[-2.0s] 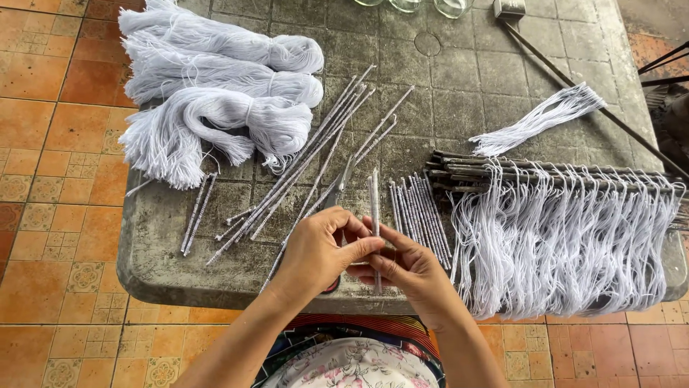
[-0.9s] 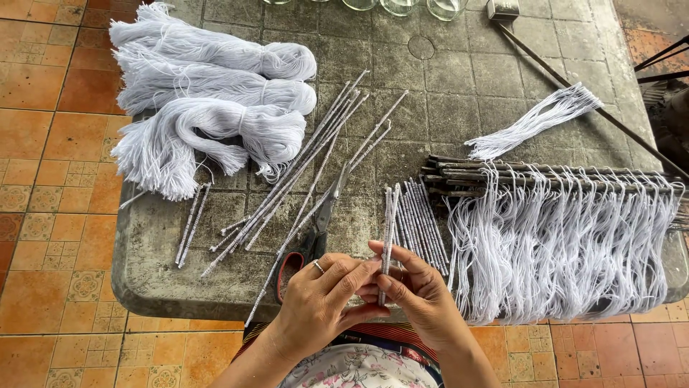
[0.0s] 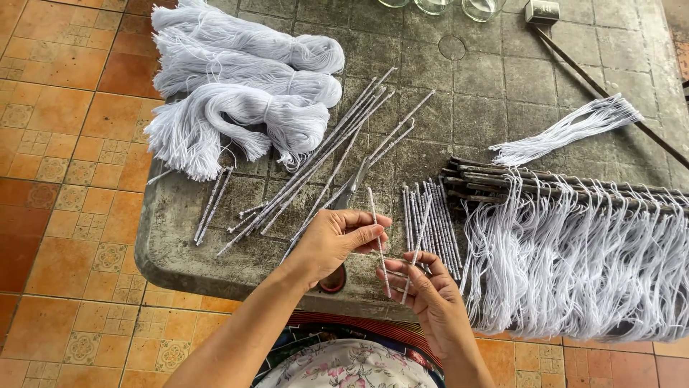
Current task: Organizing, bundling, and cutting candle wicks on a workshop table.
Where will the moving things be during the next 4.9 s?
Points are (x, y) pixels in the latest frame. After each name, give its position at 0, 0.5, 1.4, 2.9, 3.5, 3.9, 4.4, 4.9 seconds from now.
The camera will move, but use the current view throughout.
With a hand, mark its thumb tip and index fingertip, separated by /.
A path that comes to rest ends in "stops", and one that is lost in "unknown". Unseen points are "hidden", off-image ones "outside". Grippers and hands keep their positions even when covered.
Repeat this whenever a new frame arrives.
short waxed wick: (379, 242) (378, 246) (373, 222) (404, 235) hidden hidden hidden hidden
short waxed wick: (417, 250) (390, 260) (405, 245) hidden hidden hidden hidden hidden
bundle of short waxed wicks: (433, 226) (433, 226) (433, 226) (433, 226) (403, 221) (449, 214) (444, 259) (433, 243)
left hand: (379, 233)/(387, 226) (378, 235)/(386, 234) (378, 231)/(385, 210) (395, 234)/(389, 203) (373, 228)/(372, 190) (340, 216)/(334, 181) (464, 290)/(466, 202) (534, 271)/(536, 202)
right hand: (416, 269)/(410, 257) (385, 288)/(392, 270) (398, 273)/(403, 258) (434, 243)/(446, 242) (404, 255)/(415, 237) (419, 223)/(412, 222) (398, 243)/(398, 233) (387, 233)/(383, 219)

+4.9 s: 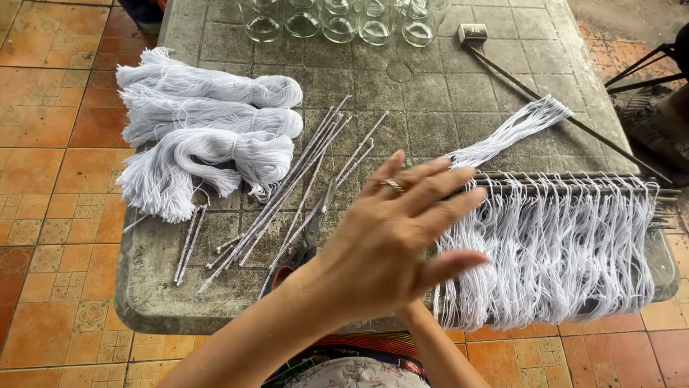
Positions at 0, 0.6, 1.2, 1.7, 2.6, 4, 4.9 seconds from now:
bundle of short waxed wicks: (394, 246) (391, 238) (388, 244) (391, 243) (382, 239) (367, 248) (376, 235)
left hand: (474, 256)/(475, 197) (420, 234)/(403, 160) (377, 243)/(388, 235) (328, 218)/(343, 209) (367, 235)/(372, 239) (378, 238)/(377, 238) (395, 235)/(401, 231)
right hand: (364, 245)/(359, 232) (365, 257)/(358, 250) (381, 275)/(375, 267) (381, 265)/(373, 260) (385, 264)/(367, 264) (378, 271)/(347, 284) (372, 271)/(385, 224)

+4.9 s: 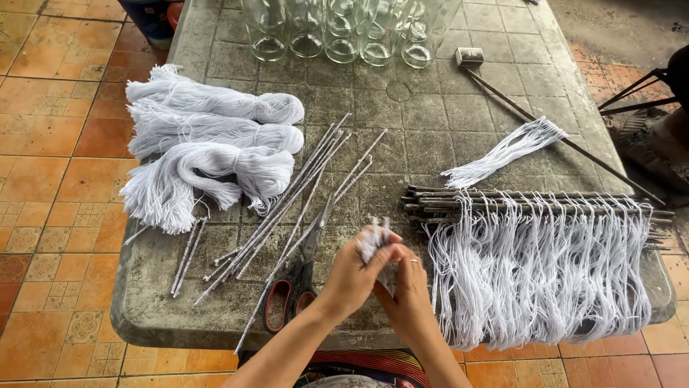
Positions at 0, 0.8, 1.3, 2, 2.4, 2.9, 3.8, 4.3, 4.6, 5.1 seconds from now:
bundle of short waxed wicks: (376, 250) (363, 246) (391, 218) (396, 214) (378, 234) stops
bundle of long waxed wicks: (289, 208) (289, 208) (289, 208) (289, 208) (289, 208) (289, 208) (318, 207) (291, 117) (278, 127) (315, 133)
red and black handled scissors: (304, 261) (304, 261) (304, 261) (304, 261) (304, 261) (314, 278) (309, 296) (274, 313) stops
left hand: (395, 251)/(400, 247) (379, 229)/(385, 238) (400, 232)/(405, 229) (396, 249)/(383, 224) (378, 274)/(385, 243) (250, 251)/(255, 230) (307, 253)/(302, 198) (304, 206)/(307, 195) (300, 224)/(306, 217) (310, 248)/(310, 234)
right hand: (370, 286)/(385, 239) (354, 303)/(358, 258) (400, 282)/(427, 250) (410, 273)/(421, 243) (375, 284)/(377, 255) (307, 307)/(310, 280) (339, 253)/(328, 232) (328, 235)/(328, 218) (316, 231)/(311, 208) (298, 180)/(285, 166)

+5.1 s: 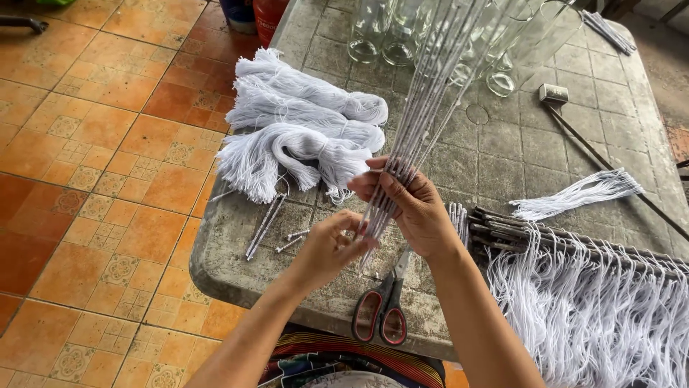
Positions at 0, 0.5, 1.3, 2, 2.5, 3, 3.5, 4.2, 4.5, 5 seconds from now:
bundle of long waxed wicks: (415, 135) (401, 173) (396, 194) (389, 201) (392, 195) (387, 200) (411, 195) (390, 195) (410, 201) (387, 196)
left hand: (374, 242)/(373, 229) (365, 233)/(364, 238) (378, 223)/(371, 224) (368, 222)/(362, 223) (368, 220)/(365, 218) (366, 236)/(367, 232) (344, 205)/(359, 206) (377, 225)/(374, 221) (353, 202)/(358, 207) (386, 222)/(379, 222)
right hand: (387, 175)/(373, 160) (385, 186)/(376, 177) (383, 204)/(373, 186) (376, 208)/(371, 209) (394, 199)/(386, 202) (378, 213)/(374, 210) (411, 197)/(401, 192) (385, 210)/(376, 199) (403, 209)/(392, 202) (391, 217)/(379, 207)

